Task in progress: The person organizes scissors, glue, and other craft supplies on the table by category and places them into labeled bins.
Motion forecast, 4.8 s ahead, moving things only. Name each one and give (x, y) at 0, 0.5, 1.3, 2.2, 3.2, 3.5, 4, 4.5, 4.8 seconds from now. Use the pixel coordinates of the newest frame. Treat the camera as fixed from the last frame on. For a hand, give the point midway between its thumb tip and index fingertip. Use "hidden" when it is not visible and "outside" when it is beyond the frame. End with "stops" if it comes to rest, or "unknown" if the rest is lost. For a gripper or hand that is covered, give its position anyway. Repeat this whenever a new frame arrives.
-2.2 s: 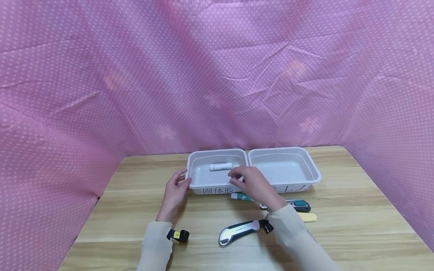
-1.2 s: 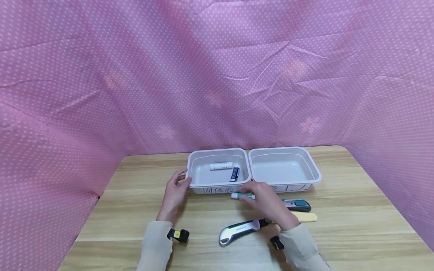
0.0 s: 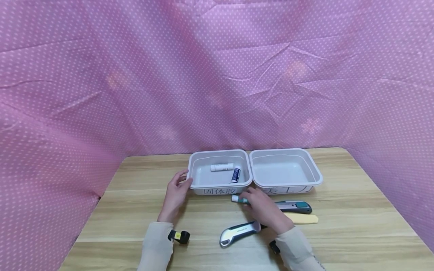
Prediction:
green and white glue stick: (243, 200) (242, 202) (241, 204) (238, 177) (230, 161) (230, 162) (220, 180) stops
right hand: (238, 204) (239, 205) (237, 205) (236, 180) (228, 162) (227, 163) (228, 164) (230, 165) (233, 169)

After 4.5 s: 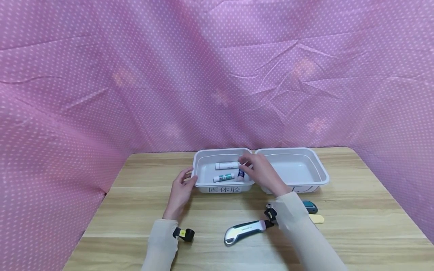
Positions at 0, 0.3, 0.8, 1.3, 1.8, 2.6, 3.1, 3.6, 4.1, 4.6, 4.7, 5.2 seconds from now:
silver, pink and black utility knife: (248, 230) (248, 230) (248, 230) (248, 230) (248, 230) (249, 229) (249, 228) (248, 230) (248, 225) (255, 210) (258, 206) (273, 189)
right hand: (235, 165) (239, 168) (246, 182) (246, 204) (246, 218) (250, 229) (248, 229) (247, 230) (246, 225) (255, 213) (258, 209) (273, 191)

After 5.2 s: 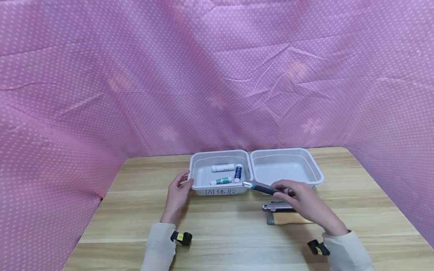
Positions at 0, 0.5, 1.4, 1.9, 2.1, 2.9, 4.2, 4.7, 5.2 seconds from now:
silver, pink and black utility knife: (269, 190) (282, 173) (281, 169) (279, 170) (279, 171) (282, 180) stops
right hand: (269, 192) (283, 177) (283, 171) (280, 173) (280, 173) (282, 170) (285, 185) (286, 197) (287, 206)

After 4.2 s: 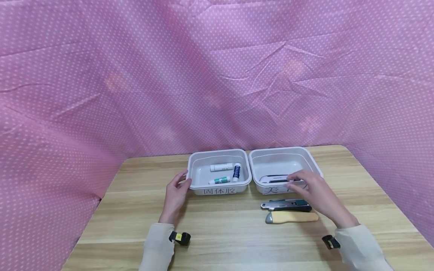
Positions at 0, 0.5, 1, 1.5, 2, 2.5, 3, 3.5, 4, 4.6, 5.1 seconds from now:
yellow utility knife: (292, 217) (292, 217) (292, 217) (292, 217) (291, 217) (292, 219) (292, 218) (290, 217) (286, 211) (285, 196) (283, 182)
right hand: (284, 184) (285, 195) (286, 204) (284, 211) (285, 217) (286, 219) (289, 220) (287, 218) (285, 213) (284, 198) (284, 185)

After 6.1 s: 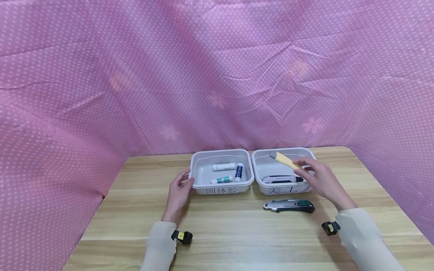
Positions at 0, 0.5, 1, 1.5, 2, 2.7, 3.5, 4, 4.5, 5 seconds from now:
yellow utility knife: (290, 163) (287, 165) (285, 183) stops
right hand: (291, 166) (290, 168) (290, 172) (290, 172) (289, 175) (289, 190) (290, 203) (291, 206) (289, 209) (290, 211)

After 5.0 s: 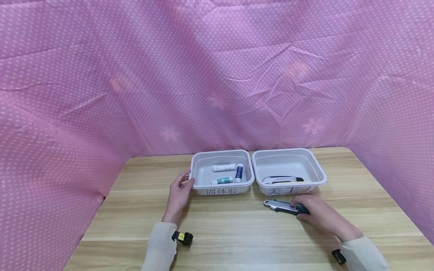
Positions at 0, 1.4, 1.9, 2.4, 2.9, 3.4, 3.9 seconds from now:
green, black and silver utility knife: (288, 208) (288, 200) (287, 189) (288, 175) (284, 167) stops
right hand: (290, 211) (288, 201) (289, 191) (290, 178) (286, 170) stops

